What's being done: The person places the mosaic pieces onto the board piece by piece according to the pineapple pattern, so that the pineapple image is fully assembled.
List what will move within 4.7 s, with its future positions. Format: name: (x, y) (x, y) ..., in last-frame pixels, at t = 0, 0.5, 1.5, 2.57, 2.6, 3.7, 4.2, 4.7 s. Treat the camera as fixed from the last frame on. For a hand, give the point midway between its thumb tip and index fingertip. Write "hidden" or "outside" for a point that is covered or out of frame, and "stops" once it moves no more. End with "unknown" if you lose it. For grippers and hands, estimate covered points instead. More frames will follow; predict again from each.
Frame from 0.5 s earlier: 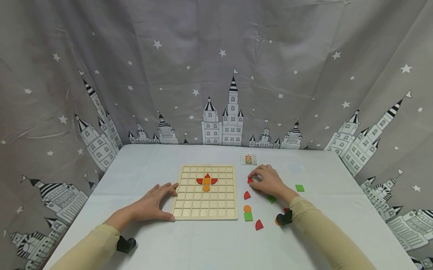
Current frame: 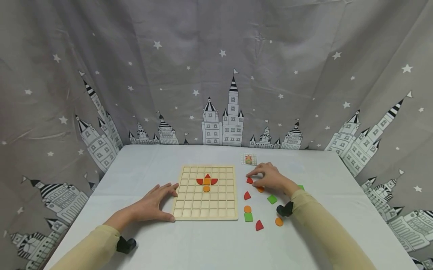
red quarter-circle mosaic piece: (250, 181) (249, 180) (239, 179) (215, 189) stops
right hand: (242, 180) (242, 181) (231, 180) (207, 188) (207, 187) (211, 184) (236, 178) (251, 189)

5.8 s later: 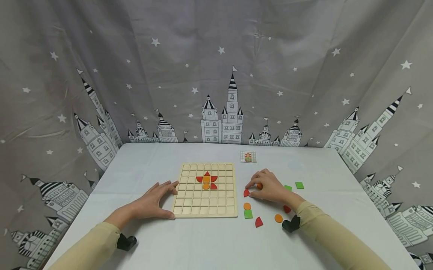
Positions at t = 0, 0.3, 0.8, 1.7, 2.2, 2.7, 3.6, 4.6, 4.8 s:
red quarter-circle mosaic piece: (246, 194) (246, 193) (245, 194) (209, 186) (198, 186) stops
right hand: (239, 191) (240, 192) (240, 192) (204, 184) (193, 185) (193, 186) (205, 174) (266, 179) (277, 182)

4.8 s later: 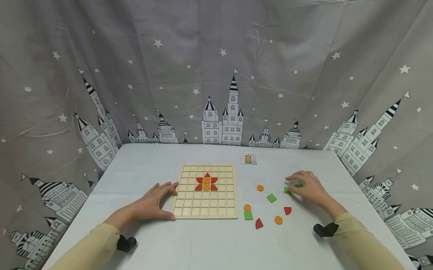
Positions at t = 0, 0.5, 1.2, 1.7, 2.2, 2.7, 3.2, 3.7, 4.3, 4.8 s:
green square mosaic piece: (287, 191) (287, 190) (287, 189) (287, 189) (280, 185) (240, 183) (213, 191) (208, 195) stops
right hand: (278, 184) (281, 190) (282, 190) (283, 190) (274, 186) (236, 183) (209, 190) (203, 194) stops

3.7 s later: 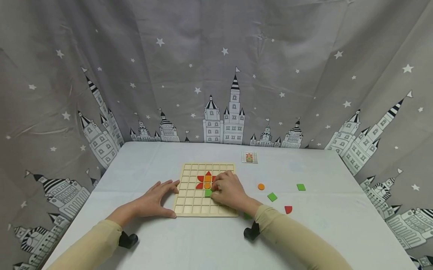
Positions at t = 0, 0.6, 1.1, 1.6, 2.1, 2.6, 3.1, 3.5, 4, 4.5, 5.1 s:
right hand: (204, 192) (202, 193) (202, 191) (222, 179) (269, 177) (295, 179) (293, 184) (276, 204) (271, 217) stops

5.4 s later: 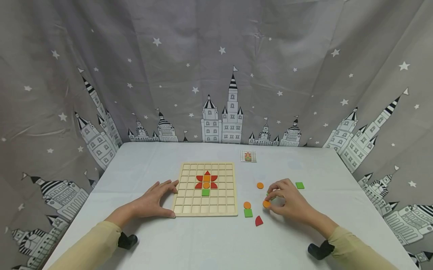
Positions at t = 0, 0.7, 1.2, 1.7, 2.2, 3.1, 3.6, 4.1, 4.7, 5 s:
orange round mosaic piece: (267, 204) (222, 190) (215, 193) stops
right hand: (258, 204) (215, 189) (207, 192) (206, 192) (207, 191) (251, 174) (253, 182) (252, 186) stops

